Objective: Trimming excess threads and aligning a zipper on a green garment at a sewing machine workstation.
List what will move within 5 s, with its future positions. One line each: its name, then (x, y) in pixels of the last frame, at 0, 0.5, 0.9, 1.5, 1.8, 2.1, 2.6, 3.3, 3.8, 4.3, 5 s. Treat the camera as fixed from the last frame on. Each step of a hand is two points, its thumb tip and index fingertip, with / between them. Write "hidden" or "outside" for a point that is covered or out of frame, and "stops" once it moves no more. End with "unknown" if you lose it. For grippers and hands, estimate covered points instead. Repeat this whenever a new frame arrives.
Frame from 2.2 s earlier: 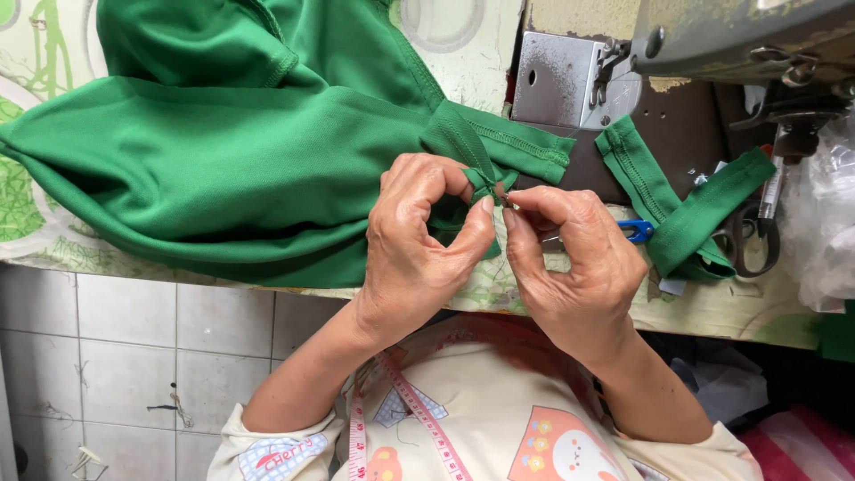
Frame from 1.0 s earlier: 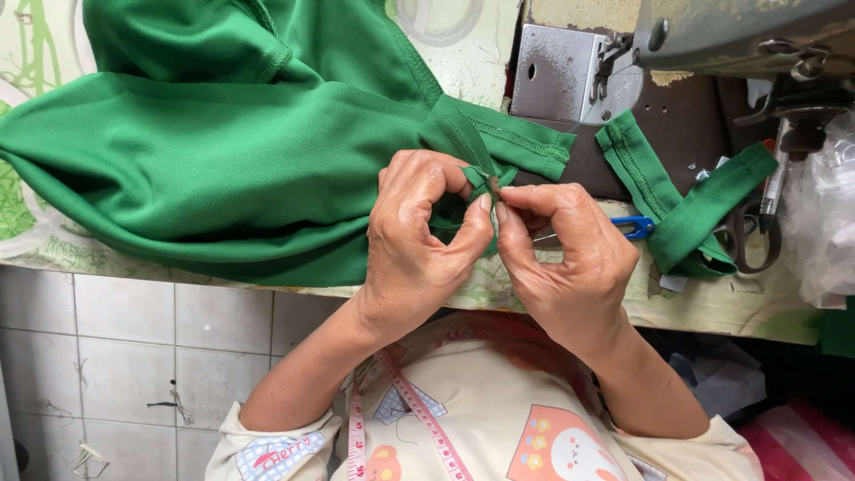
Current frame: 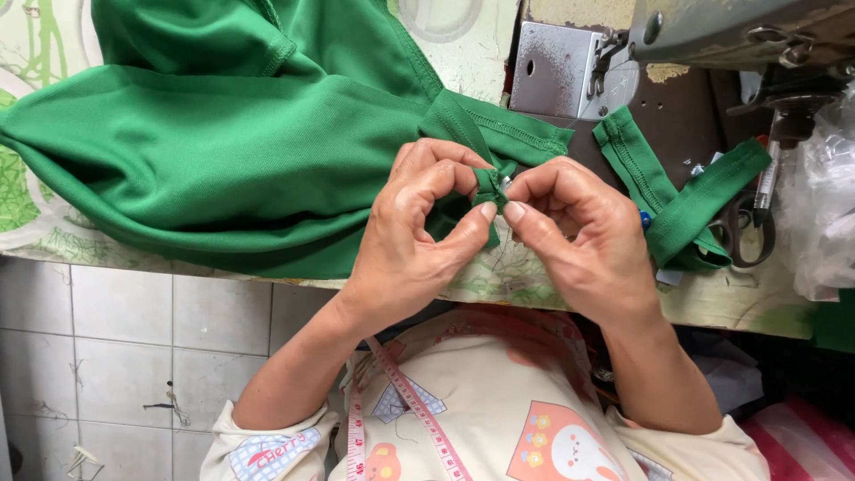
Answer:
razor blade: (509, 182) (511, 181) (520, 176) (531, 168) (537, 165) (658, 124) (661, 143) stops
blue thread snips: (644, 220) (644, 220) (644, 220) (644, 220) (644, 220) (644, 220) (542, 228) (522, 188) (515, 181) (505, 177) (567, 176)
left hand: (487, 209)/(467, 211) (483, 207)/(466, 204) (482, 209)/(464, 208) (483, 209)/(466, 212) (483, 197)/(461, 204) (476, 188)/(454, 195) (480, 173)/(457, 192) (485, 171)/(468, 183) (486, 174)/(464, 187) (486, 176)/(464, 188) (496, 200)/(477, 205)
right hand: (512, 205)/(512, 202) (510, 201)/(512, 211) (508, 204)/(509, 205) (509, 203)/(514, 214) (546, 188)/(534, 180) (677, 139)/(671, 130) (555, 228)/(550, 212) (522, 198)/(528, 187) (521, 186)/(525, 185) (518, 188)/(519, 189) (520, 190)/(549, 177)

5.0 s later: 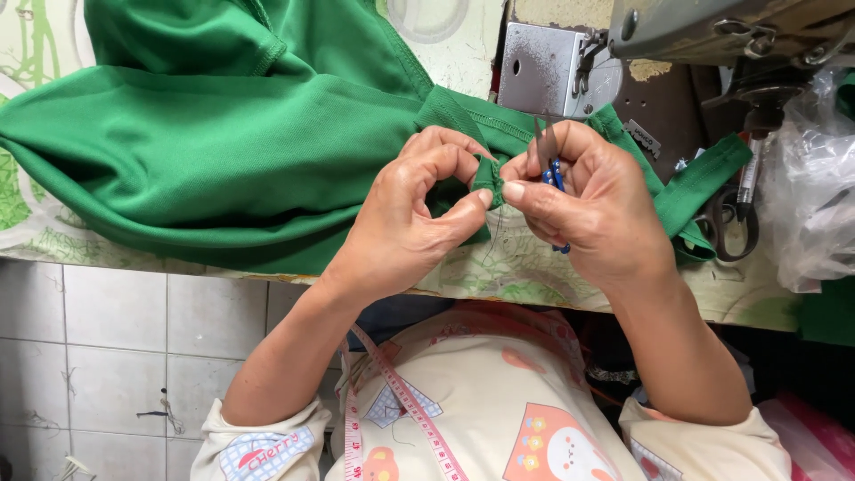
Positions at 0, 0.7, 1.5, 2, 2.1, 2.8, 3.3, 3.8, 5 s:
blue thread snips: (552, 171) (556, 179) (552, 174) (551, 167) (550, 166) (536, 177) (547, 168) (544, 166) (538, 154)
left hand: (484, 197)/(465, 202) (478, 193)/(461, 188) (480, 200)/(466, 206) (483, 189)/(469, 193) (479, 191)/(466, 195) (472, 192)/(463, 191) (474, 191)/(465, 200) (477, 186)/(464, 190) (470, 182)/(449, 190)
right hand: (508, 187)/(536, 174) (502, 182)/(546, 177) (506, 189)/(539, 175) (507, 176)/(529, 164) (506, 177)/(530, 165) (497, 185)/(521, 167) (502, 191)/(538, 172) (495, 178)/(524, 159) (489, 176)/(528, 159)

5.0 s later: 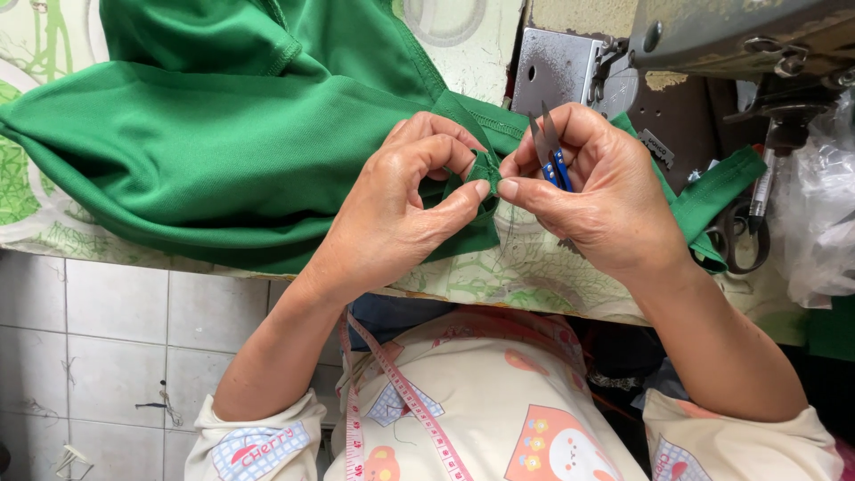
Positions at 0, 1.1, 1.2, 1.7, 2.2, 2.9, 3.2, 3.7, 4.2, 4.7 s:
blue thread snips: (553, 163) (552, 166) (556, 163) (554, 160) (541, 179) (545, 183) (545, 185) (508, 192) (503, 188) (489, 188)
left hand: (482, 189)/(461, 196) (495, 183)/(490, 151) (490, 176)/(474, 153) (502, 202)/(476, 164) (469, 171)/(463, 143) (468, 188)/(477, 185) (469, 185)/(464, 177) (467, 185)/(461, 179) (463, 187)/(463, 183) (463, 190)/(455, 183)
right hand: (501, 183)/(542, 167) (511, 192)/(525, 160) (512, 179)/(524, 153) (510, 172)/(524, 151) (503, 190)/(517, 169) (496, 191)/(532, 170) (513, 185)/(516, 181) (494, 197)/(496, 187) (491, 194)/(494, 184) (485, 194)/(487, 189)

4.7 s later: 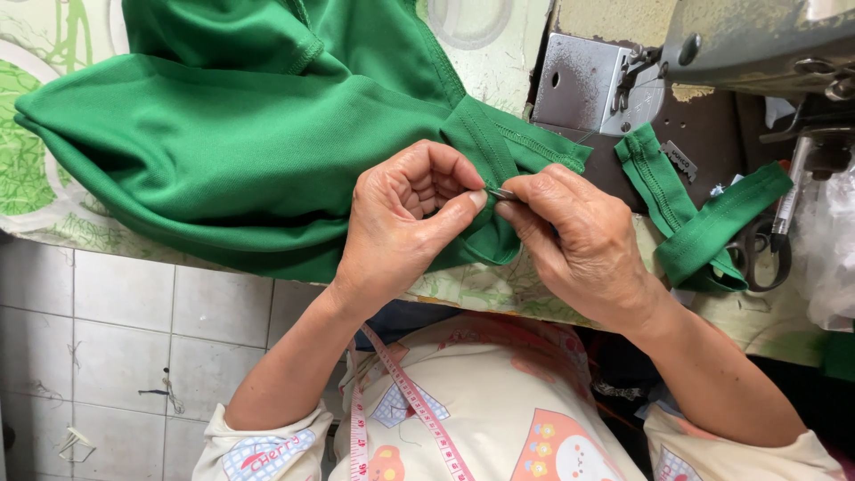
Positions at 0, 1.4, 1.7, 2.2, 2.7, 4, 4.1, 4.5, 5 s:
blue thread snips: (508, 195) (518, 205) (563, 198) (524, 205) (508, 202) (561, 201) (555, 205) (571, 206) (557, 205)
left hand: (481, 196)/(473, 189) (484, 197)/(473, 192) (485, 196)/(473, 190) (484, 197)/(478, 191) (481, 199)/(479, 198) (495, 231)/(489, 241) (500, 234)/(497, 239) (505, 219)/(496, 193) (490, 203)/(484, 193)
right hand: (503, 201)/(505, 196) (501, 209)/(509, 213) (529, 193)/(535, 197) (512, 209)/(513, 198) (508, 210)/(510, 199) (515, 205)/(528, 220) (508, 214)/(526, 220) (522, 209)/(532, 207) (525, 203)/(523, 200)

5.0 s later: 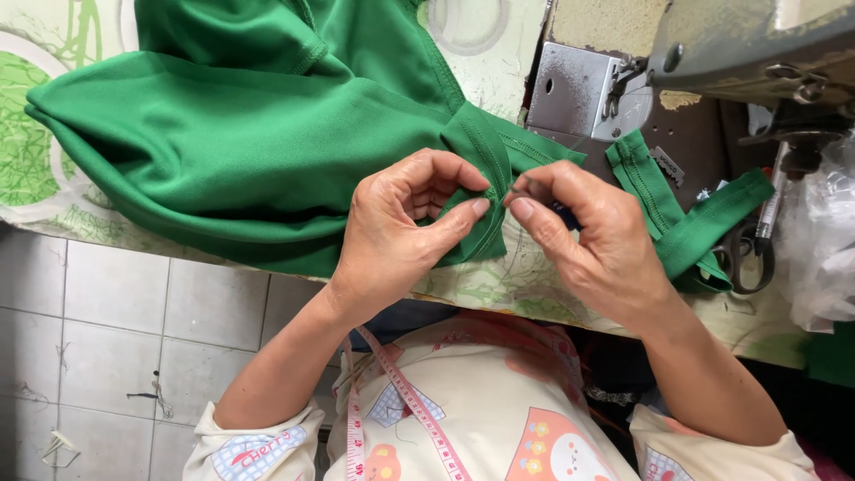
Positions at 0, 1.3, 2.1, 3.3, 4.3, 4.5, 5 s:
blue thread snips: (550, 206) (506, 198) (496, 219) (555, 206) (563, 204) (558, 212) (553, 209)
left hand: (485, 202)/(480, 193) (484, 208)/(473, 191) (480, 207)/(472, 200) (482, 207)/(477, 198) (504, 207)/(486, 196) (497, 200)/(489, 203) (492, 205)/(489, 207)
right hand: (519, 203)/(518, 201) (501, 207)/(503, 200) (502, 223)/(502, 212) (515, 202)/(522, 202) (507, 201)/(521, 190) (513, 208)/(523, 190) (509, 205)/(523, 204)

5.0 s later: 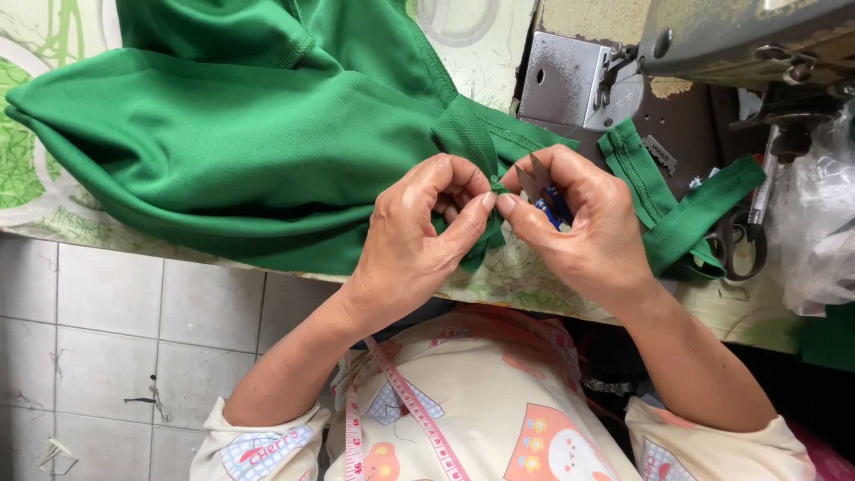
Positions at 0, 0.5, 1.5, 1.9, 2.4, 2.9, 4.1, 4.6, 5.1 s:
green garment: (293, 132) (302, 138) (306, 139) stops
blue thread snips: (546, 200) (539, 187) (540, 198) (554, 200) (510, 218) (502, 216) (502, 213) (498, 210) (495, 210)
left hand: (485, 197)/(483, 200) (486, 199)/(479, 210) (468, 205)/(465, 204) (478, 200)/(474, 202) (481, 208)/(480, 205) stops
right hand: (503, 197)/(517, 196) (503, 201)/(512, 202) (492, 201)/(529, 211) (500, 200)/(520, 197) (515, 229)/(522, 223) (525, 223)/(521, 221) (516, 222)/(514, 199) (517, 217)/(514, 197) (514, 213)/(515, 203)

